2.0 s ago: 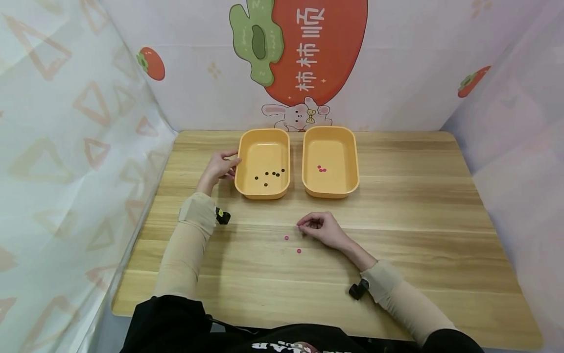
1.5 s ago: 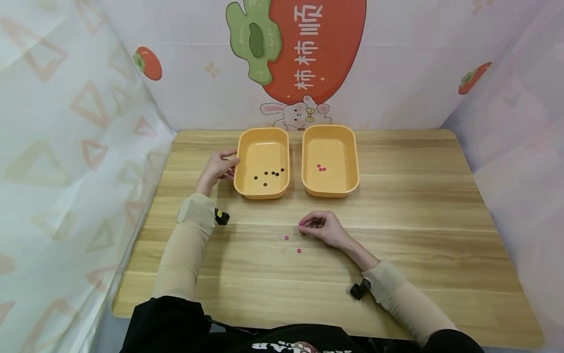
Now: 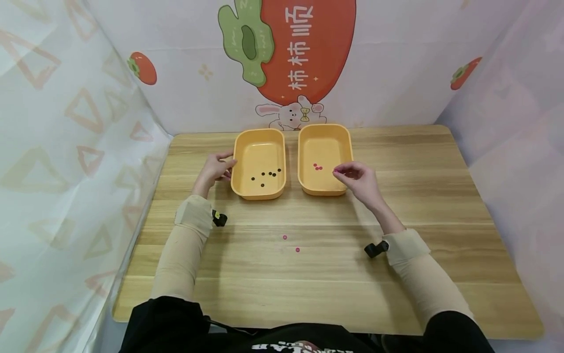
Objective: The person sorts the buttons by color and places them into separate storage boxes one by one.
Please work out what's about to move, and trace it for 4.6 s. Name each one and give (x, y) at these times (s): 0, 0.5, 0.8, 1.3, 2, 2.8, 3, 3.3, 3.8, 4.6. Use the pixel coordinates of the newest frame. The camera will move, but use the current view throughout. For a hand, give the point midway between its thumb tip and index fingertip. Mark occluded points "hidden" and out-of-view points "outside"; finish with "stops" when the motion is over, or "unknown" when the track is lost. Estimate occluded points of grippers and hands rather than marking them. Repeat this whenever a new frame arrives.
small pink button: (335, 173) (325, 159) (323, 163) (315, 175) stops
small pink button: (285, 237) (285, 237) (285, 237) (285, 237) (285, 237) (284, 238) (284, 239) (285, 238) (289, 228) (315, 204)
right hand: (336, 171) (326, 156) (325, 157) (323, 158) (299, 210) (282, 241) (283, 240) (285, 238) (288, 232) (314, 207)

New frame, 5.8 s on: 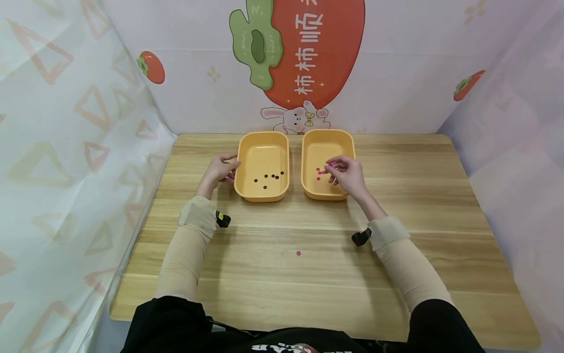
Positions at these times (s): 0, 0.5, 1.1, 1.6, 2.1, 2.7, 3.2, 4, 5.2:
small pink button: (299, 253) (299, 253) (299, 253) (299, 253) (299, 253) (299, 252) (299, 251) (302, 244) (343, 197)
right hand: (327, 165) (327, 162) (340, 178) (325, 210) (299, 251) (298, 256) (298, 257) (300, 250) (344, 200)

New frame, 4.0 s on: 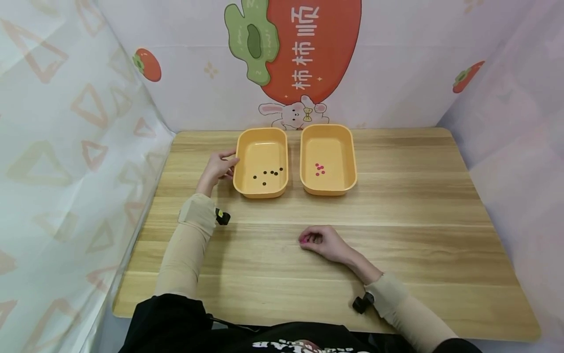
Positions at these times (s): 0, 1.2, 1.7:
small pink button: (301, 240) (342, 193) (337, 166)
right hand: (300, 246) (342, 195) (338, 166)

